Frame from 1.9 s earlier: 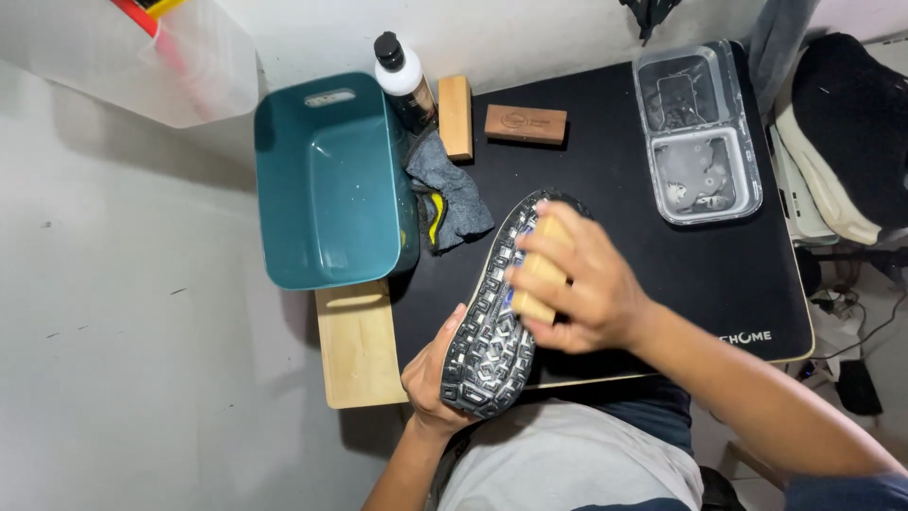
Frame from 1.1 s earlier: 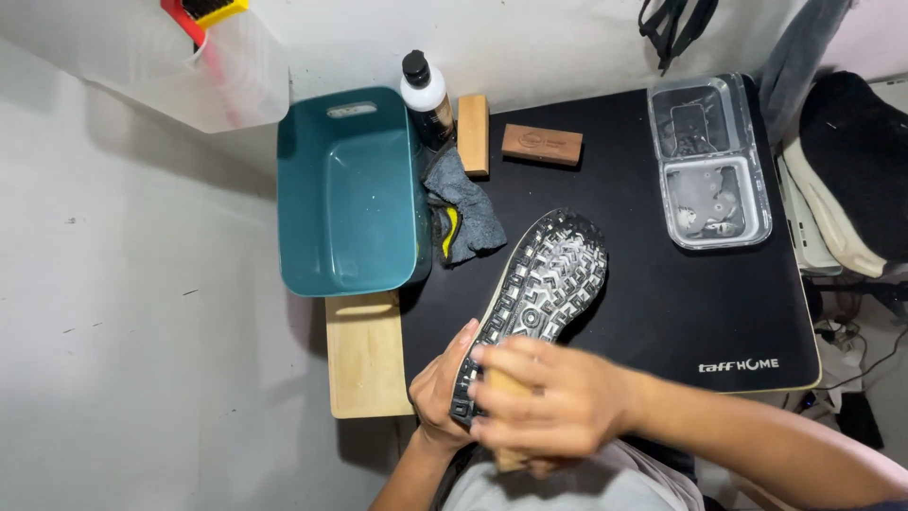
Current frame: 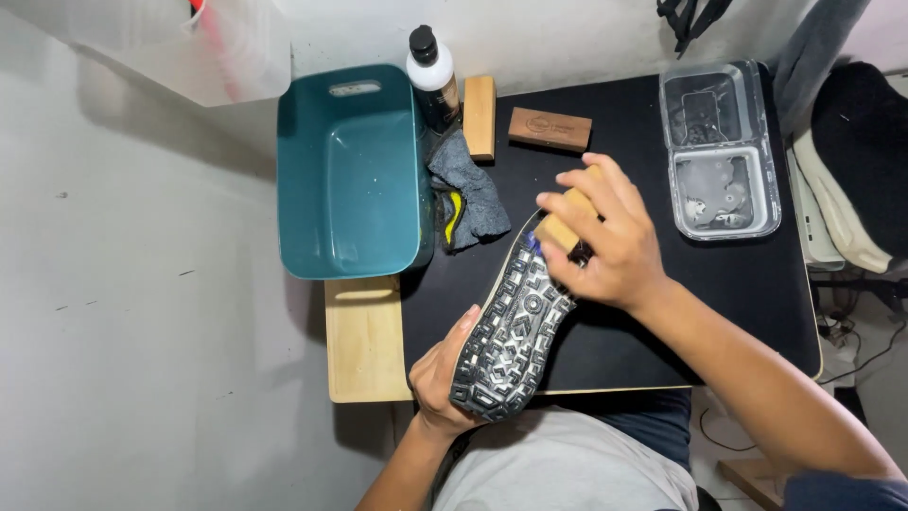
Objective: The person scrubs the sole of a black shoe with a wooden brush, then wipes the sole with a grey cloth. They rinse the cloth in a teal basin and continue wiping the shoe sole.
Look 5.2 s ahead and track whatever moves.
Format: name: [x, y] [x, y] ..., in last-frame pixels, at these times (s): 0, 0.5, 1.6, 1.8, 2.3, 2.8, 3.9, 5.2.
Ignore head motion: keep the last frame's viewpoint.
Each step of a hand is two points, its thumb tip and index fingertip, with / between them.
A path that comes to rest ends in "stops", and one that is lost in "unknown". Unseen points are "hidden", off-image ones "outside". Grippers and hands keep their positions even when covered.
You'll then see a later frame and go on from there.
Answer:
wooden brush with blue bristles: [567, 221] [555, 249] [493, 412] [536, 281] [561, 274] [584, 218] [539, 289] [586, 226]
left hand: [495, 385]/[465, 323] [471, 369]/[467, 332] [464, 382]/[466, 334] [494, 395]/[466, 331] [503, 389]/[468, 332] [492, 389]/[466, 331] [486, 383]/[471, 334] [504, 388]/[467, 328]
right hand: [546, 234]/[544, 205] [528, 284]/[528, 245] [501, 486]/[465, 436] [517, 332]/[508, 297] [541, 328]/[534, 299] [551, 238]/[549, 200] [510, 342]/[503, 296] [558, 246]/[555, 205]

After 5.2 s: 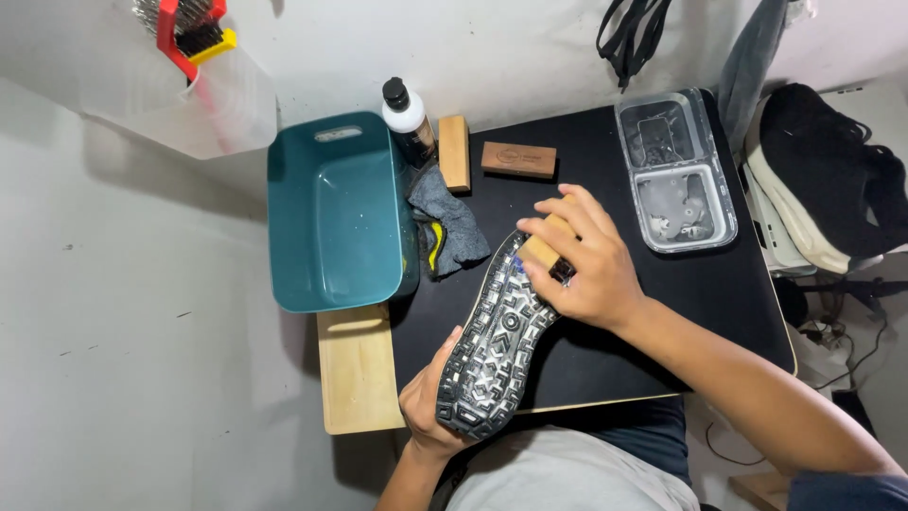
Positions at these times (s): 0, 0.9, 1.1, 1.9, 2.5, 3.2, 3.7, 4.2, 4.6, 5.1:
wooden brush with blue bristles: [549, 243] [530, 254] [502, 298] [549, 233] [511, 322] [538, 254] [557, 241] [557, 250] [560, 250] [554, 244]
right hand: [525, 262]/[520, 225] [507, 287]/[500, 258] [481, 344]/[475, 299] [531, 248]/[532, 214] [494, 378]/[478, 324] [513, 289]/[509, 258] [536, 258]/[535, 229] [534, 273]/[534, 232] [536, 277]/[536, 234] [532, 262]/[534, 232]

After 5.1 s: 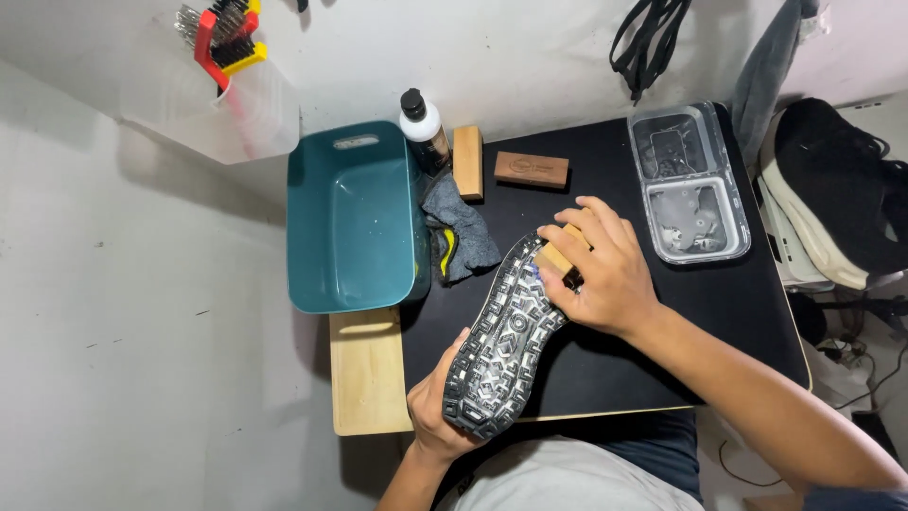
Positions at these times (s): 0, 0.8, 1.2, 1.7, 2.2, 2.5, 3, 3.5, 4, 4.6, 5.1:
wooden brush with blue bristles: [565, 248] [516, 348] [477, 422] [476, 420] [493, 378] [509, 350] [518, 371] [492, 430] [487, 432] [486, 352] [491, 311]
left hand: [489, 405]/[458, 348] [465, 387]/[449, 343] [479, 393]/[454, 349] [490, 399]/[455, 352] [481, 402]/[451, 343] [476, 402]/[451, 345] [490, 406]/[449, 341] [457, 389]/[448, 342] [469, 400]/[448, 343] [463, 395]/[448, 350] [462, 397]/[448, 349]
right hand: [544, 266]/[545, 236] [512, 400]/[493, 364] [480, 473]/[449, 453] [486, 482]/[444, 450] [511, 434]/[479, 398] [498, 401]/[482, 357] [504, 432]/[485, 380] [495, 507]/[463, 445] [495, 498]/[466, 459] [486, 401]/[461, 372] [478, 364]/[461, 325]

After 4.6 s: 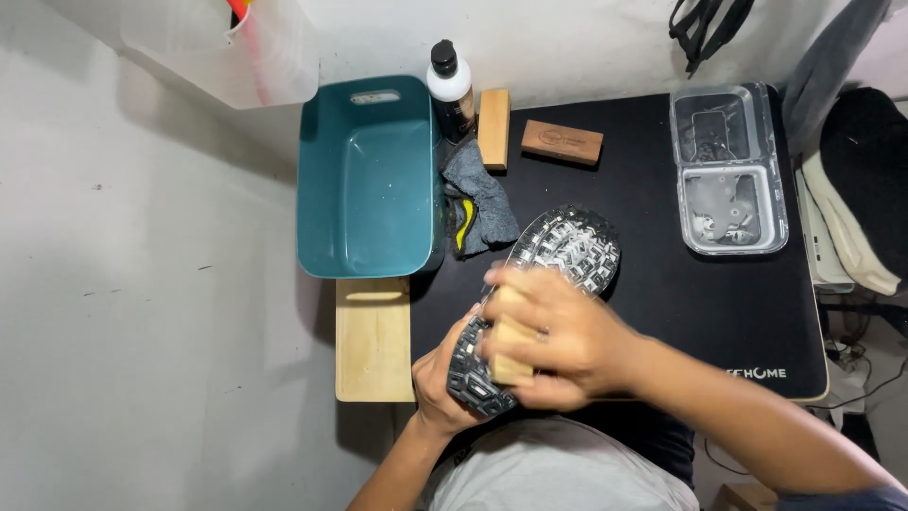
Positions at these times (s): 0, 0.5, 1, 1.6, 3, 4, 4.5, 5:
black shoe with treaded sole: [532, 311] [534, 307] [523, 308] [533, 310] [532, 315] [534, 310] [542, 313] [546, 324]
wooden brush with blue bristles: [514, 334] [522, 291] [544, 237] [591, 239] [542, 303] [589, 221] [702, 325] [750, 319]
left hand: [481, 375]/[467, 327] [478, 376]/[465, 325] [488, 383]/[465, 323] [500, 390]/[467, 322] [503, 387]/[469, 323] [506, 374]/[467, 323] [525, 381]/[478, 325] [540, 400]/[483, 336]
right hand: [510, 384]/[486, 352] [504, 345]/[488, 303] [521, 276]/[514, 239] [571, 257]/[570, 230] [516, 351]/[518, 314] [562, 236]/[571, 205] [804, 326]/[731, 302] [773, 350]/[832, 337]

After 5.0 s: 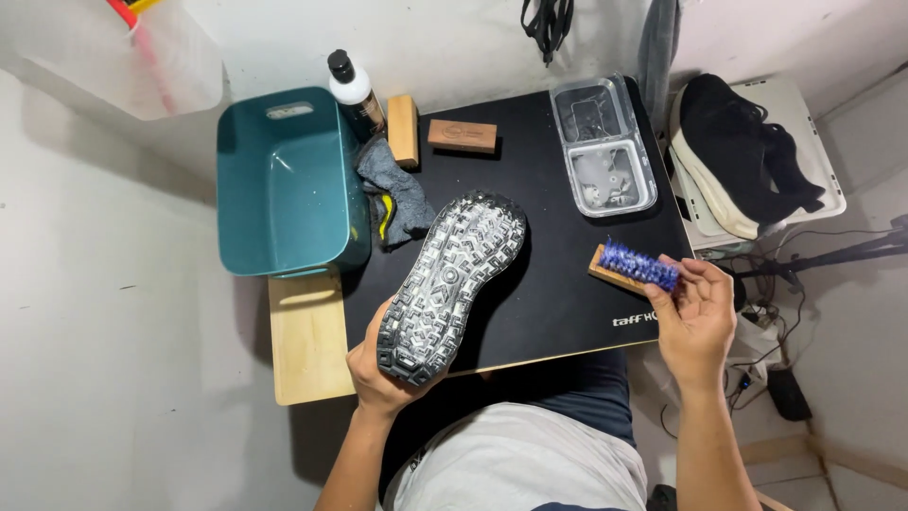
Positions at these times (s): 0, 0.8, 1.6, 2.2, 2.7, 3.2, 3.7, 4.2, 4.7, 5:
black shoe with treaded sole: [450, 284] [434, 291] [431, 297] [436, 301] [444, 287] [446, 277] [447, 283] [444, 285] [451, 287] [452, 294]
grey and yellow cloth: [394, 194] [394, 194] [399, 151] [473, 223] [503, 249] [560, 204] [512, 236] [484, 226] [486, 198] [500, 242]
left hand: [452, 353]/[395, 302] [438, 376]/[383, 306] [425, 376]/[379, 305] [444, 368]/[391, 309] [455, 351]/[400, 300] [456, 340]/[394, 288] [446, 343]/[396, 291] [435, 352]/[393, 296] [432, 362]/[399, 302] [432, 366]/[397, 305]
right hand: [648, 286]/[687, 266] [456, 197]/[461, 183] [412, 165]/[419, 163] [473, 252]/[468, 220] [525, 238]/[507, 235] [583, 209]/[587, 195] [532, 224]/[516, 216] [460, 264]/[484, 204] [485, 210]/[487, 188] [497, 263]/[496, 231]

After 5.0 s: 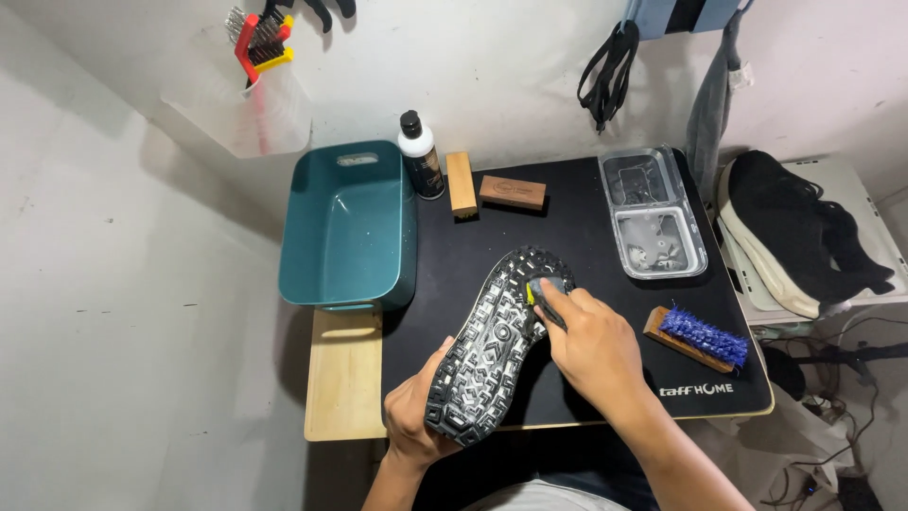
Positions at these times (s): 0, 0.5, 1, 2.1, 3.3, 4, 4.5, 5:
grey and yellow cloth: [545, 295] [511, 280] [510, 288] [549, 278] [512, 337] [504, 322] [516, 333] [491, 346]
left hand: [473, 414]/[442, 347] [475, 423]/[446, 354] [464, 416]/[450, 355] [463, 412]/[445, 344] [469, 403]/[450, 343] [459, 406]/[449, 347] [457, 398]/[445, 344] [456, 410]/[445, 346]
right hand: [542, 316]/[543, 284] [507, 304]/[509, 265] [509, 313]/[514, 264] [543, 303]/[545, 267] [515, 376]/[505, 324] [516, 351]/[497, 310] [512, 317]/[492, 305] [494, 366]/[481, 331]

